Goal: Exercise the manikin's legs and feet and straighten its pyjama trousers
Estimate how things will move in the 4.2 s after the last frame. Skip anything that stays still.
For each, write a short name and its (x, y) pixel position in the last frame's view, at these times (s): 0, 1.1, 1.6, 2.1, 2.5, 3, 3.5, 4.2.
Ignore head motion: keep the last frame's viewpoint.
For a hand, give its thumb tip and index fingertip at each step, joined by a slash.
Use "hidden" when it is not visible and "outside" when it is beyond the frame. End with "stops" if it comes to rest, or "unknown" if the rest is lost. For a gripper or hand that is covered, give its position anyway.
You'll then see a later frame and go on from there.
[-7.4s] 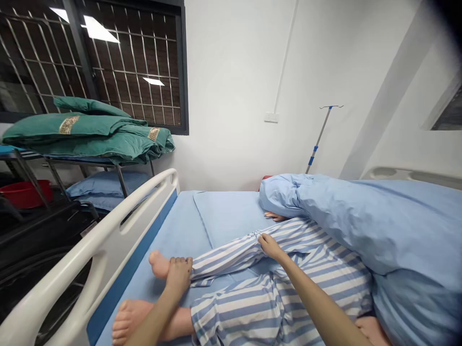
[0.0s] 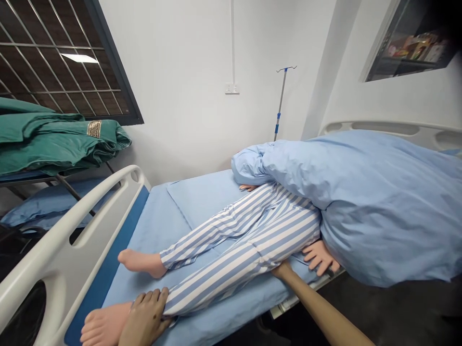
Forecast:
left hand: (163, 316)/(168, 293) (205, 293)/(201, 263) (207, 282)/(203, 266) (192, 294)/(198, 264) (189, 283)/(197, 255) (186, 277)/(196, 250) (191, 291)/(198, 263) (186, 294)/(193, 266)

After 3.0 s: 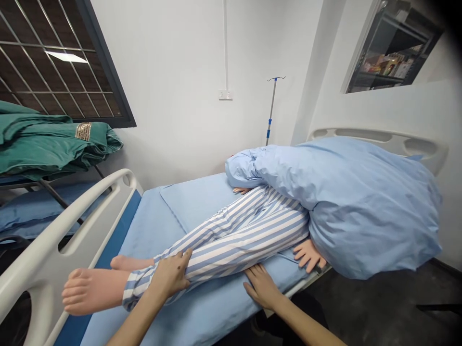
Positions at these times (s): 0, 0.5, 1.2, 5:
manikin in striped pyjamas: (240, 238) (244, 243) (242, 244) (251, 225)
left hand: (182, 280)/(191, 254) (187, 295)/(194, 267) (181, 299)/(188, 270) (213, 271)/(213, 247)
right hand: (246, 286)/(241, 271) (251, 282)/(249, 281) (251, 282)/(249, 280) unknown

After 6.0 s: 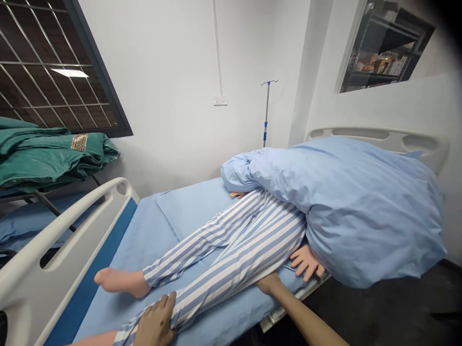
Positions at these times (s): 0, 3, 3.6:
left hand: (162, 325)/(175, 293) (159, 315)/(173, 279) (156, 335)/(171, 300)

